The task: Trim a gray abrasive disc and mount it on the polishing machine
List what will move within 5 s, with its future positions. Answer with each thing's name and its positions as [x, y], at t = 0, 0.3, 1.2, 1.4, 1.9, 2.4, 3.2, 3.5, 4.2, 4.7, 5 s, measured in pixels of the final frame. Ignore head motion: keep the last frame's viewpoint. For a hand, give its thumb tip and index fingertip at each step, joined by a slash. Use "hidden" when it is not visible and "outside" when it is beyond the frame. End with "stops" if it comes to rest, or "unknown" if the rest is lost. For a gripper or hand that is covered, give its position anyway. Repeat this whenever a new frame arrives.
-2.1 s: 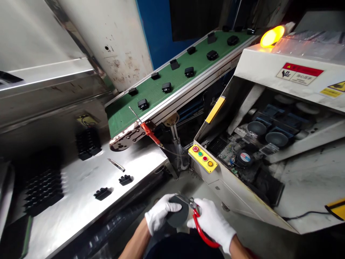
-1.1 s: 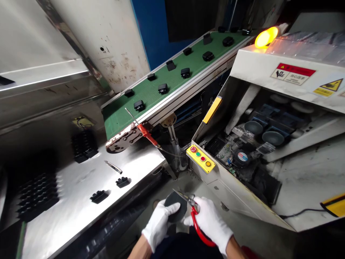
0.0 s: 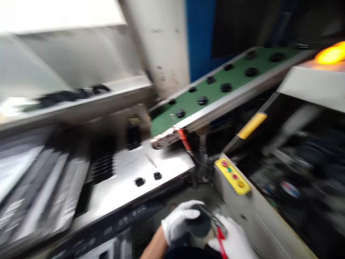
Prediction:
red-handled scissors: [220, 233] [219, 230] [218, 223] [220, 224] [225, 226] [226, 227] [221, 224] [224, 225] [226, 226] stops
thin gray abrasive disc: [198, 222] [189, 215] [201, 209] [202, 208] [205, 212] [208, 215] [205, 210] [207, 212] [209, 214] [206, 214] [208, 209]
left hand: [199, 216]/[205, 206] [194, 216]/[193, 209] [204, 198]/[203, 203] [208, 201]/[207, 203] [209, 207]/[210, 206] [212, 209]/[214, 209] [211, 203]/[210, 204] [214, 207]/[212, 206] [215, 211]/[214, 210] [211, 211]/[214, 210] [206, 199]/[212, 197]
right hand: [214, 238]/[212, 220] [168, 237]/[168, 219] [207, 232]/[214, 207] [209, 227]/[216, 215] [214, 232]/[224, 223] [215, 233]/[222, 219] [210, 229]/[218, 219] [212, 231]/[219, 217] [215, 234]/[222, 219] [216, 234]/[222, 213] [217, 235]/[227, 225]

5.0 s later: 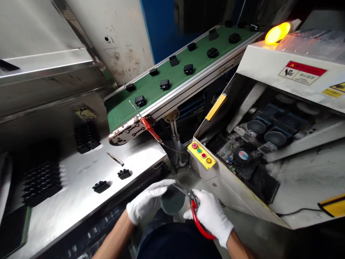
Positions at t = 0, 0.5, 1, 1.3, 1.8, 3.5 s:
red-handled scissors: [194, 205] [190, 207] [193, 206] [192, 206] [191, 209] [132, 157]
thin gray abrasive disc: [173, 199] [170, 201] [174, 203] [174, 203] [170, 207] [113, 162]
left hand: [170, 191]/[178, 186] [174, 194]/[175, 198] [180, 199]/[181, 200] [177, 201]/[179, 200] [175, 207]/[178, 202] [111, 165]/[121, 158]
right hand: [185, 219]/[194, 206] [179, 215]/[188, 205] [182, 219]/[191, 202] [183, 219]/[190, 202] [181, 222]/[192, 208] [136, 157]/[135, 155]

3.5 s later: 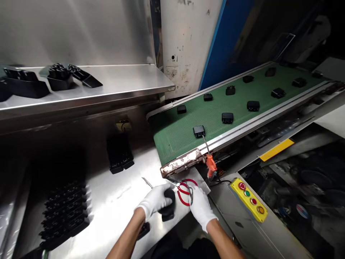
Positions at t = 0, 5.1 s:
right hand: [191, 194]/[187, 187] outside

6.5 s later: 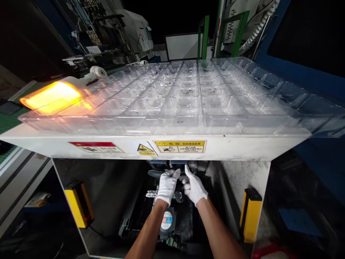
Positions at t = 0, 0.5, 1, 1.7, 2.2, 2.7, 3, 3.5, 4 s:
gray abrasive disc with pale backing: [181, 175] [176, 177] [177, 181] [191, 188] [193, 191] [195, 191] [197, 189] [158, 215] [162, 208]
left hand: [182, 171]/[175, 180] [175, 168]/[172, 182] [181, 179]/[177, 186] [182, 174]/[181, 179] unknown
right hand: [185, 167]/[184, 179] [178, 172]/[180, 180] [179, 176]/[182, 186] [189, 190]/[189, 192] [191, 192]/[191, 192] [193, 192]/[193, 192] [196, 190]/[195, 193] [184, 179]/[184, 186] [182, 174]/[182, 177]

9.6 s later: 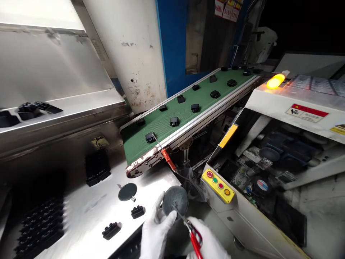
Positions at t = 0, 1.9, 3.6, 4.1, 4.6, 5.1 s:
red-handled scissors: [194, 235] [191, 245] [192, 248] [192, 255] [197, 258] [189, 254]
gray abrasive disc with pale backing: [176, 202] [176, 209] [178, 213] [164, 206] [167, 224] [167, 213]
left hand: [177, 208]/[163, 192] [176, 219]/[162, 196] [176, 227]/[164, 197] [161, 215]/[154, 191] [162, 229]/[166, 193] [171, 228]/[172, 238]
right hand: [189, 250]/[185, 222] [178, 243]/[178, 227] [178, 244]/[179, 244] outside/[186, 248] [191, 243]/outside [182, 241]/[178, 252]

